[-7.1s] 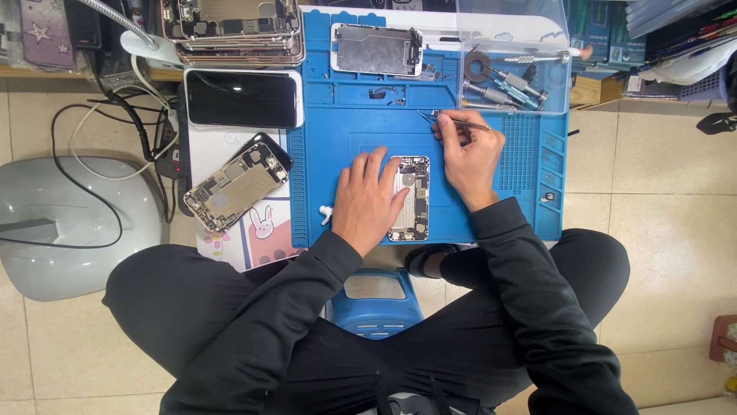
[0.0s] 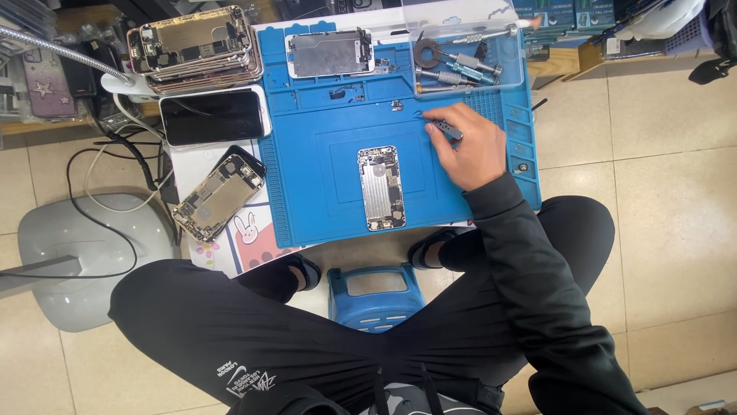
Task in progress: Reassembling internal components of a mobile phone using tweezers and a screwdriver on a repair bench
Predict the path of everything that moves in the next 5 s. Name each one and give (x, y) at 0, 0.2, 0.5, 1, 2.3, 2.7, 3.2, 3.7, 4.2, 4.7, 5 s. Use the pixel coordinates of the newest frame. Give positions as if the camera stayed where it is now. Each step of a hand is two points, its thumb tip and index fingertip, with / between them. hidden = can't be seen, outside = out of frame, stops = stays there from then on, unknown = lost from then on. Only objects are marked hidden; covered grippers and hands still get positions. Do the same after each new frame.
metal tweezers: (442, 126) (447, 124) (446, 131) (434, 140) (434, 140) (434, 140) (434, 140) hidden hidden hidden hidden
silver precision screwdriver: (480, 37) (480, 37) (480, 37) (480, 37) (477, 36) (480, 45) (504, 60) (413, 123) (406, 127) (389, 137) (387, 138)
right hand: (429, 123)/(426, 117) (433, 121)/(429, 115) (438, 132)/(435, 123) (430, 163)/(428, 130) (486, 36)/(487, 31) (482, 47)/(492, 38) (483, 57)/(489, 55) (410, 128)/(411, 121) (405, 135)/(414, 100) (386, 147)/(391, 118) (385, 147)/(391, 118)

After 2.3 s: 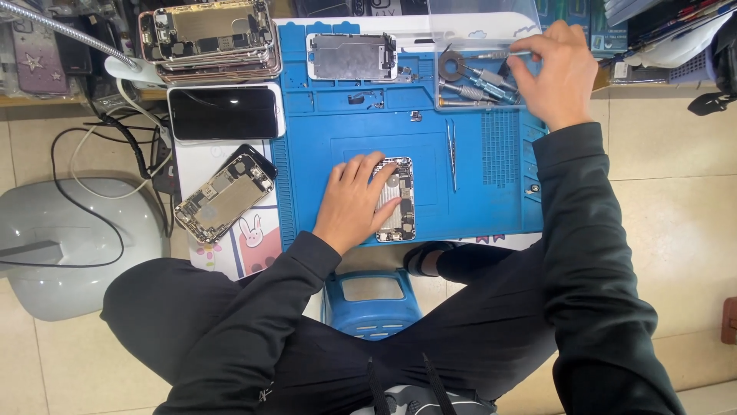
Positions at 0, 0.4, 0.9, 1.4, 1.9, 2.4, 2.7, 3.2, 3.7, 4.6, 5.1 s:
silver precision screwdriver: (504, 53) (506, 63) (540, 85) (440, 139) (432, 143) (413, 152) (411, 152) (407, 153) (411, 153) (401, 158) (402, 157)
right hand: (512, 53)/(514, 49) (508, 64)/(519, 56) (517, 79)/(524, 77) (434, 144)/(437, 137) (427, 149)/(443, 116) (407, 160)/(418, 133) (406, 159)/(418, 132) (403, 163)/(410, 134) (409, 155)/(412, 135) (408, 151)/(399, 136) (404, 152)/(401, 138)

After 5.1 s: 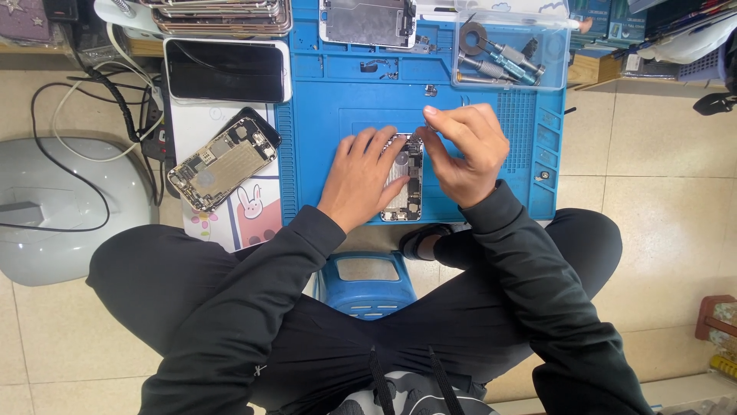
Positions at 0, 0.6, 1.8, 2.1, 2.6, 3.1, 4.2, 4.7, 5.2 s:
silver precision screwdriver: (421, 129) (418, 131) (427, 130) (424, 133) (423, 130) (422, 130) (441, 126) (440, 128) (534, 59)
left hand: (408, 176)/(403, 140) (408, 176)/(403, 139) (408, 176)/(404, 149) (408, 176)/(405, 150) (408, 175)/(406, 150) (408, 174)/(407, 150) (402, 157)/(398, 145) stops
right hand: (422, 125)/(422, 108) (419, 124)/(419, 112) (428, 123)/(420, 110) (423, 125)/(417, 110) (425, 124)/(419, 107) (422, 127)/(420, 105) (450, 117)/(469, 85) (446, 118)/(466, 85) (548, 51)/(575, 40)

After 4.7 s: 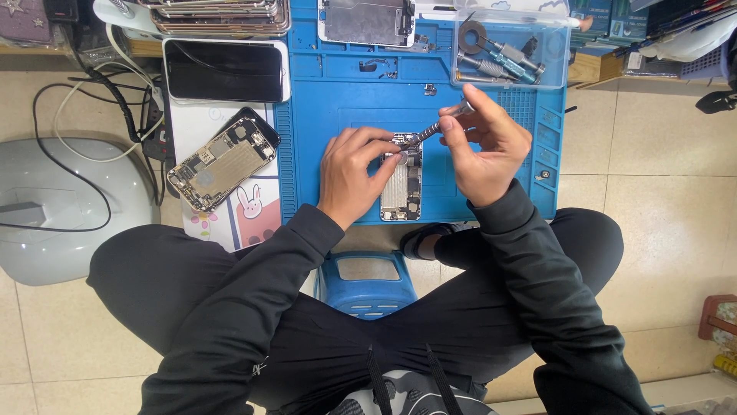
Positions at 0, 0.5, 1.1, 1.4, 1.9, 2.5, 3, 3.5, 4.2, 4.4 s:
metal tweezers: hidden (465, 133) (465, 133) (465, 133) (465, 133) (462, 135) (466, 168) (465, 163) stops
silver precision screwdriver: (436, 127) (530, 58) (541, 25) (532, 29) (538, 17) stops
right hand: (444, 117)/(464, 84) (546, 49)/(574, 39) (571, 19)/(580, 8) (564, 22)/(566, 15) (557, 42)/(556, 29) (462, 125)/(454, 121) (444, 147)/(450, 135) (429, 152)/(426, 151) (423, 152)/(419, 151) (421, 152)/(419, 150)

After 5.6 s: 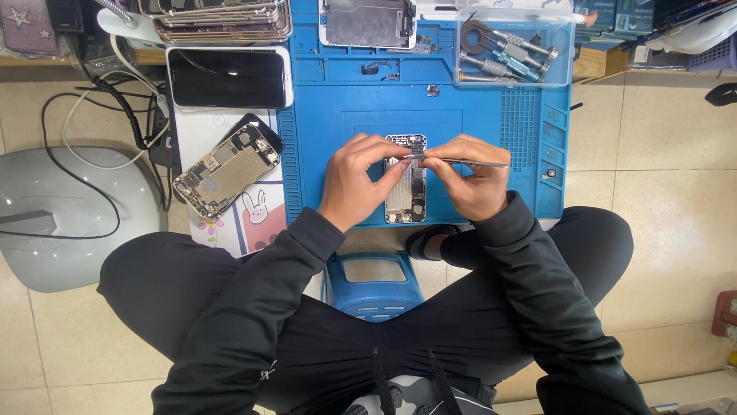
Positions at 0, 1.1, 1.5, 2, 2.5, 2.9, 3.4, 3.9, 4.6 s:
metal tweezers: (458, 160) (457, 98) (453, 100) (451, 100) (452, 100) (452, 100) (450, 101) (454, 118) (471, 154)
right hand: (425, 153)/(423, 156) (436, 90)/(430, 97) (433, 90)/(427, 94) (431, 92)/(426, 94) (431, 93)/(428, 93) (433, 92)/(428, 94) (433, 93)/(429, 95) (434, 107)/(431, 101) (476, 153)/(467, 135)

